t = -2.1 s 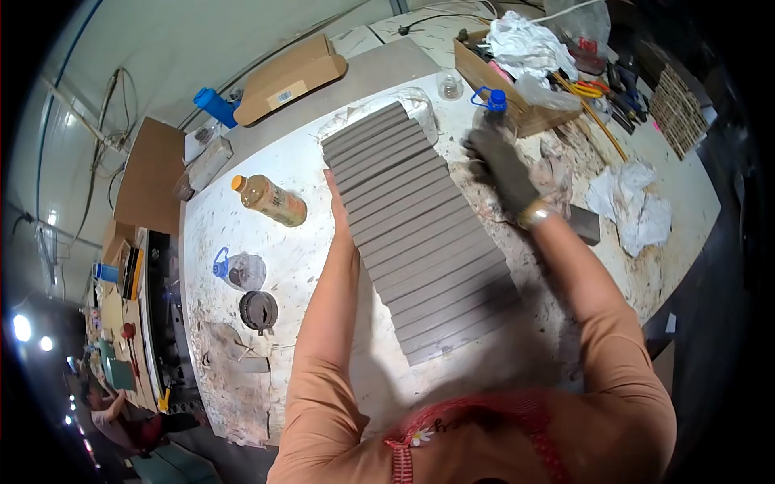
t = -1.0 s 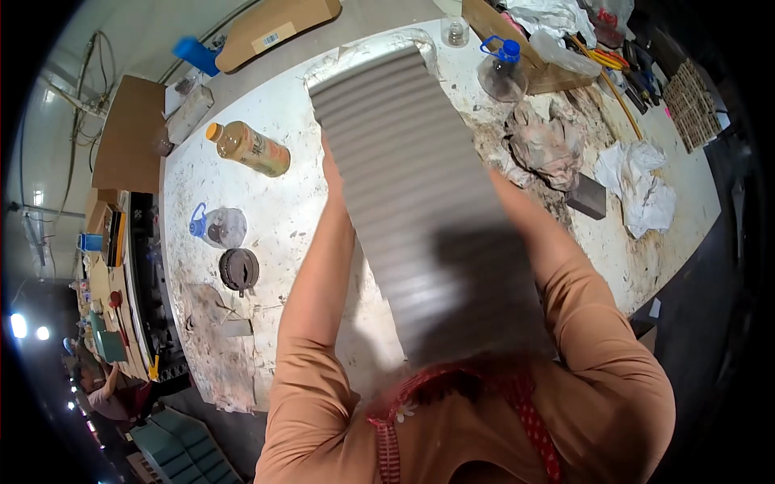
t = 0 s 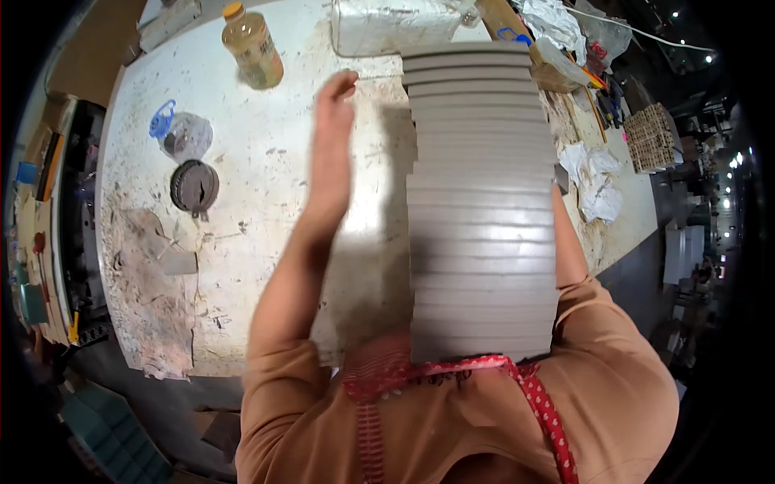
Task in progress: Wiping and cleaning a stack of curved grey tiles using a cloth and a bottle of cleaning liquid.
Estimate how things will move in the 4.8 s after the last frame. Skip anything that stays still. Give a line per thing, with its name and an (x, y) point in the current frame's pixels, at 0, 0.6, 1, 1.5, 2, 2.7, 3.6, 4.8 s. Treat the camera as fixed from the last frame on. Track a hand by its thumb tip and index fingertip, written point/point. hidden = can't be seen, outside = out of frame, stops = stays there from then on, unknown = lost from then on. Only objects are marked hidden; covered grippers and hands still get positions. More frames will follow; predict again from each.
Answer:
stack of curved grey tiles: (480, 206) (403, 229) (412, 241) (419, 207) (407, 203) (411, 83) (409, 48) (409, 48)
stack of curved grey tiles: hidden hidden hidden hidden hidden (484, 204) (484, 204) (438, 127)
left hand: (346, 99)/(349, 74) (391, 377)/(385, 319) (394, 337)/(356, 290) (403, 313)/(366, 264) (243, 147)/(248, 123) (322, 54)/(352, 63) (314, 125)/(336, 137) (318, 123)/(322, 112)
right hand: (508, 104)/(507, 85) (373, 100)/(391, 90) (361, 115)/(384, 105) (387, 95)/(403, 89) (443, 69)/(431, 44) (477, 65)/(458, 49) (470, 130)/(452, 123) (495, 104)/(477, 86)

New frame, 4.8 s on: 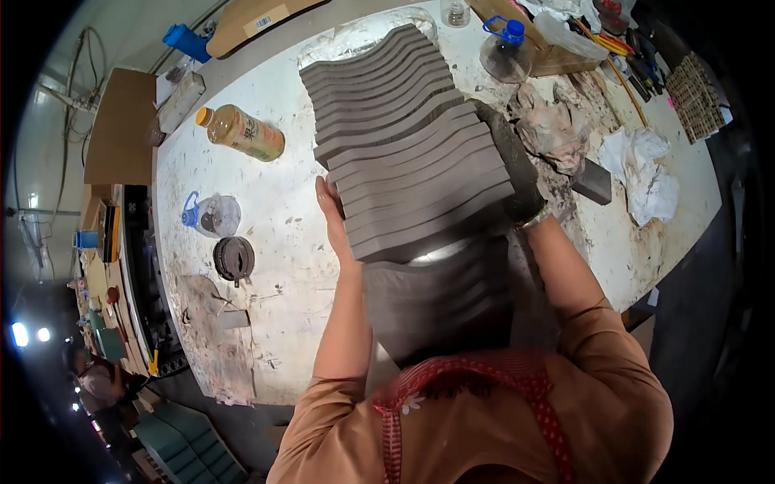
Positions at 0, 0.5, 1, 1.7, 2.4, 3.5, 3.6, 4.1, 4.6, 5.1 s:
pair of curved grey tiles: (436, 309) (438, 312) (447, 290) (441, 269) (453, 290) (424, 311) (448, 302) (452, 310) (418, 307) (445, 306)
stained cloth rag: (549, 128) (549, 128) (549, 128) (527, 122) (577, 224) (505, 298) (537, 261) (518, 315) (473, 300) (490, 273)
left hand: (315, 194)/(326, 172) (377, 304)/(376, 282) (364, 267)/(330, 229) (412, 292)/(350, 258) (410, 306)/(383, 276) (427, 325)/(412, 304) stops
right hand: (488, 127)/(468, 107) (498, 278)/(494, 254) (492, 252)/(523, 199) (539, 144)/(545, 110) (589, 207)/(579, 175) (450, 339)/(449, 313) (515, 301)/(515, 282) (538, 316)/(533, 292) (461, 345)/(436, 337) (516, 334)/(490, 321)

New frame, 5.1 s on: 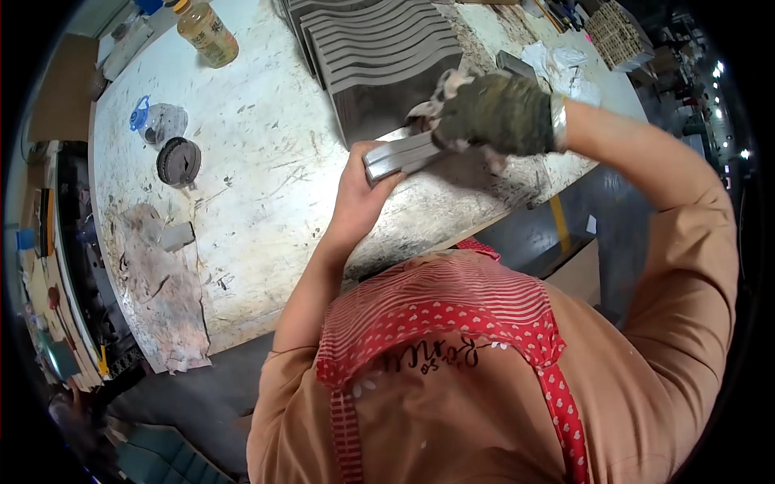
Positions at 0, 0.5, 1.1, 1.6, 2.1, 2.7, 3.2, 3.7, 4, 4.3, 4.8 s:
pair of curved grey tiles: (409, 155) (415, 146) (383, 138) (389, 106) (385, 113) (385, 113) (385, 113) (385, 113) (385, 113) (385, 113) (402, 135)
stained cloth rag: (451, 97) (552, 116) (508, 123) (509, 129) (513, 174) (491, 195) (481, 166) (438, 232) (475, 184) (470, 175) (477, 183)
left hand: (401, 175)/(382, 151) (384, 177)/(364, 153) (356, 155)/(341, 131) (374, 122)/(342, 100) (381, 153)/(356, 130) (478, 170)/(471, 158) (447, 178)/(433, 149) (395, 175)/(431, 177) (329, 139)/(284, 122) (412, 122)/(371, 49) (425, 145)/(424, 109)
right hand: (486, 162)/(459, 150) (555, 89)/(552, 78) (525, 114)/(524, 104) (528, 143)/(524, 124) (536, 157)/(515, 134) (518, 187)/(507, 173) (517, 184)/(506, 169) (438, 198)/(396, 202) (483, 164)/(470, 137) (471, 156)/(459, 125) (487, 172)/(466, 147)

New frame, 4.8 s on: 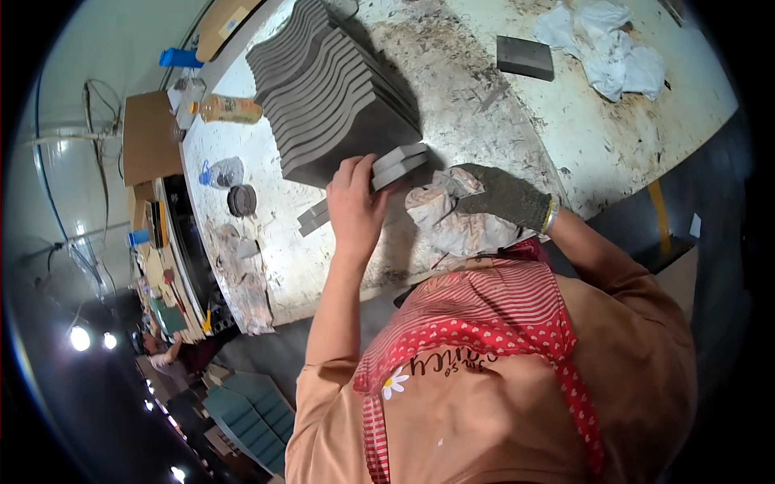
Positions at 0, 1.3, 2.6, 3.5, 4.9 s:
pair of curved grey tiles: (385, 172) (356, 248) (421, 197) (358, 148) (359, 154)
stained cloth rag: (458, 218) (481, 197) (536, 210) (468, 188) (446, 220)
bottle of yellowish liquid: (228, 109) (228, 109) (228, 109) (228, 109) (287, 228)
left hand: (386, 190)/(370, 160) (311, 266)/(305, 246) (485, 195)/(483, 174) (398, 149)/(369, 103) (310, 237)/(284, 201)
right hand: (461, 209)/(457, 173) (479, 186)/(477, 154) (527, 180)/(507, 156) (471, 156)/(457, 150) (479, 199)/(454, 182)

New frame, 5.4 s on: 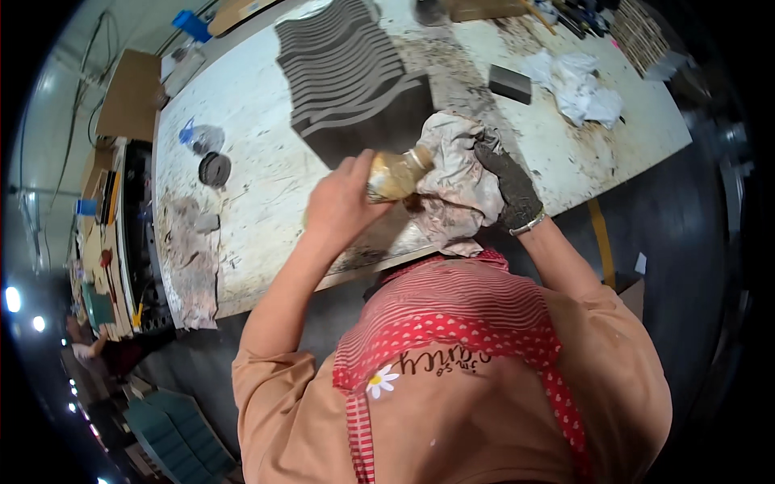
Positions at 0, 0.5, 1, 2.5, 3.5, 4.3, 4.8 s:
stained cloth rag: (458, 181) (487, 182) (505, 173) (523, 177) (548, 128) (526, 166) (532, 166)
bottle of yellowish liquid: (385, 177) (416, 176) (435, 177) (429, 175) (491, 84) (500, 12) (493, 23)
left hand: (390, 202)/(372, 154) (424, 196)/(427, 147) (447, 192)/(448, 157) (438, 195)/(443, 148) (516, 98)/(496, 58) (522, 20)/outside (171, 136)/(164, 134)
right hand: (478, 152)/(459, 133) (507, 146)/(486, 136) (536, 152)/(511, 140) (557, 144)/(524, 130) (591, 101)/(562, 88) (573, 144)/(542, 139) (570, 148)/(539, 144)

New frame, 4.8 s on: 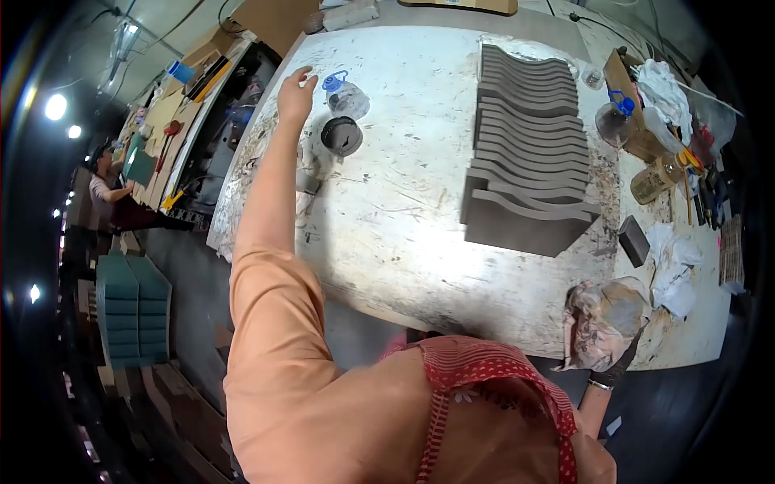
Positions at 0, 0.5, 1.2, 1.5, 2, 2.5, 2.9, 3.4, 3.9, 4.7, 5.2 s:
pair of curved grey tiles: (528, 220) (528, 220) (528, 220) (528, 220) (528, 220) (528, 220) (528, 220) (524, 243) (483, 260) (471, 274) hidden
stained cloth rag: (605, 321) (575, 343) (570, 327) (562, 325) (554, 323) (573, 328) (575, 271) (574, 281) (540, 241) (488, 238) (491, 249)
cut clear bottle top with blue cap: (346, 98) (320, 81) (333, 130) (334, 127) (330, 100) stops
left hand: (318, 75)/(312, 67) (295, 64)/(294, 58) (321, 120)/(317, 112) (324, 117)/(320, 105) (327, 104)/(320, 72) (347, 106)/(340, 91) (467, 232)/(459, 203) (482, 258)/(474, 231) (486, 278)/(488, 253) (484, 285)/(492, 257) (484, 285)/(495, 262)
right hand: (640, 328)/(621, 306) (613, 347)/(595, 324) (608, 326)/(586, 303) (601, 327)/(583, 305) (599, 330)/(578, 304) (619, 334)/(607, 306) (613, 234)/(597, 217) (609, 245)/(592, 226) (506, 268)/(516, 236) (475, 284)/(487, 230) (469, 275)/(469, 236)

